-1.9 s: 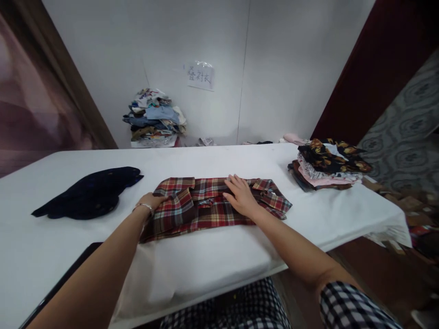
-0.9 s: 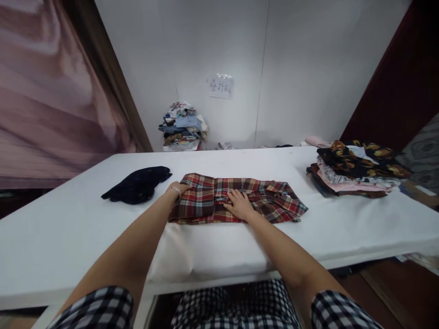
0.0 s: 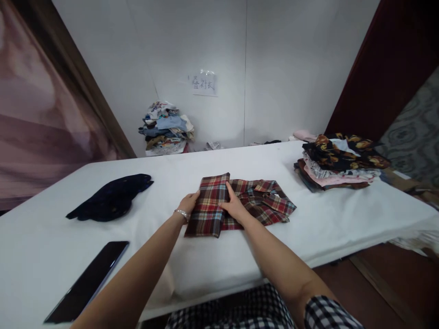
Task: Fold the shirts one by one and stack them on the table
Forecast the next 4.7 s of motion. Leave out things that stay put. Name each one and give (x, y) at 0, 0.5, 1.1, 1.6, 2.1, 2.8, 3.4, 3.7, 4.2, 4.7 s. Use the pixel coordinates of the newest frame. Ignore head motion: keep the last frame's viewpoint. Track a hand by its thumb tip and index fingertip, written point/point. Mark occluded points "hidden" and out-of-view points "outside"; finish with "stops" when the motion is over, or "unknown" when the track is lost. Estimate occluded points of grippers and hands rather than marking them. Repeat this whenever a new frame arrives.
red plaid shirt: (239, 204) (240, 202) (241, 200) (242, 202) (237, 203) (235, 207) (232, 214) (231, 214) (228, 153) (226, 212)
left hand: (201, 191)/(201, 197) (209, 194)/(206, 199) (210, 195)/(208, 199) (219, 196)/(215, 197) (206, 201)/(207, 199) (211, 204)/(210, 203) (225, 188)/(221, 180) (235, 190)/(232, 186) (206, 146)/(205, 143) unknown
right hand: (219, 201)/(228, 180) (237, 194)/(235, 182) (246, 196)/(241, 185) (247, 198)/(243, 188) (238, 200)/(234, 190) (250, 227)/(251, 221) (257, 229)/(255, 232) (241, 219)/(239, 221) (256, 163)/(255, 155) (258, 236)/(251, 232)

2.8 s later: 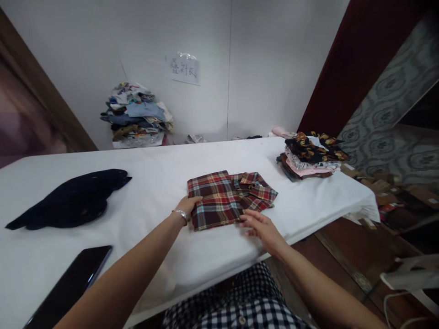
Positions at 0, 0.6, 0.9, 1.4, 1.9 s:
red plaid shirt: (228, 198) (226, 204) (225, 205) (225, 145) (221, 203)
left hand: (204, 196)/(203, 196) (217, 181)/(211, 173) (226, 182)/(222, 178) (202, 137)/(199, 135) unknown
right hand: (246, 215)/(245, 210) (252, 216)/(250, 218) (237, 208)/(234, 210) (253, 155)/(250, 148) (253, 222)/(246, 219)

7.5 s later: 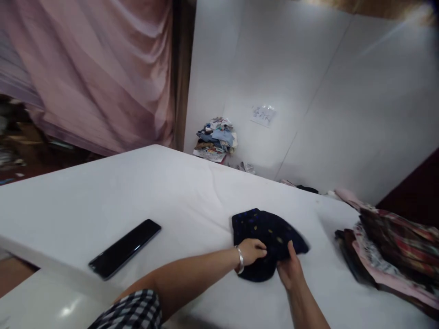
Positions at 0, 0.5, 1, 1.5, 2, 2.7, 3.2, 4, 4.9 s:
navy dotted shirt: (265, 239) (263, 240) (260, 240) (247, 230) (253, 234) (251, 234) (236, 223) (239, 228) (241, 227)
left hand: (268, 245)/(266, 242) (276, 244)/(272, 239) (251, 216)/(253, 220) (212, 194)/(211, 196) (209, 201)/(206, 203) (232, 215)/(233, 218) (187, 180)/(190, 180) (246, 207)/(244, 208) (219, 184)/(215, 182)
right hand: (286, 240)/(276, 233) (288, 240)/(276, 232) (275, 239)/(280, 228) (280, 227)/(282, 221) (311, 237)/(315, 233) (256, 259)/(252, 250) (287, 246)/(283, 242) (291, 244)/(286, 239) (309, 232)/(304, 228)

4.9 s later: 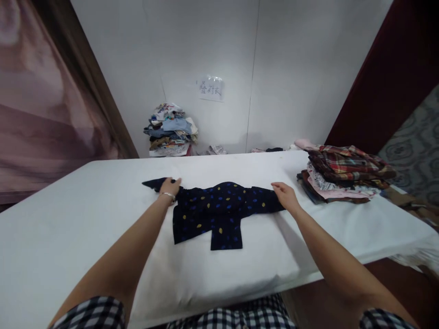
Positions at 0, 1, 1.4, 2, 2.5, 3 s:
navy dotted shirt: (218, 209) (223, 209) (219, 211) (216, 215) (216, 217) (228, 209)
left hand: (182, 179)/(178, 179) (187, 190)/(189, 186) (206, 236)/(217, 233) (210, 231)/(207, 219) (200, 229)/(206, 220) (204, 219)/(205, 207)
right hand: (273, 187)/(270, 185) (289, 211)/(286, 205) (245, 188)/(243, 187) (253, 216)/(250, 219) (227, 210)/(228, 206) (255, 164)/(256, 159)

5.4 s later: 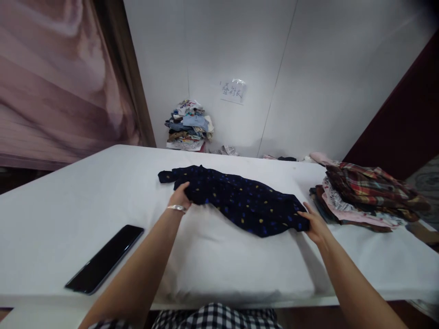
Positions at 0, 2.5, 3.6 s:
navy dotted shirt: (237, 199) (253, 198) (250, 123)
right hand: (297, 214)/(301, 202) (302, 231)/(291, 225) (358, 119)/(352, 116)

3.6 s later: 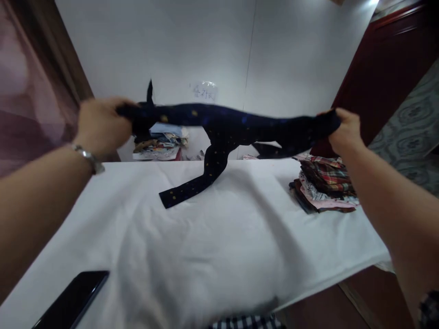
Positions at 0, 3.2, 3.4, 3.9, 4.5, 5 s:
navy dotted shirt: (226, 128) (206, 196) (211, 210) (213, 211) (212, 212) (208, 210)
right hand: (323, 119)/(317, 116) (272, 188)/(271, 194) (286, 202)/(286, 205) (287, 204)/(290, 211) stops

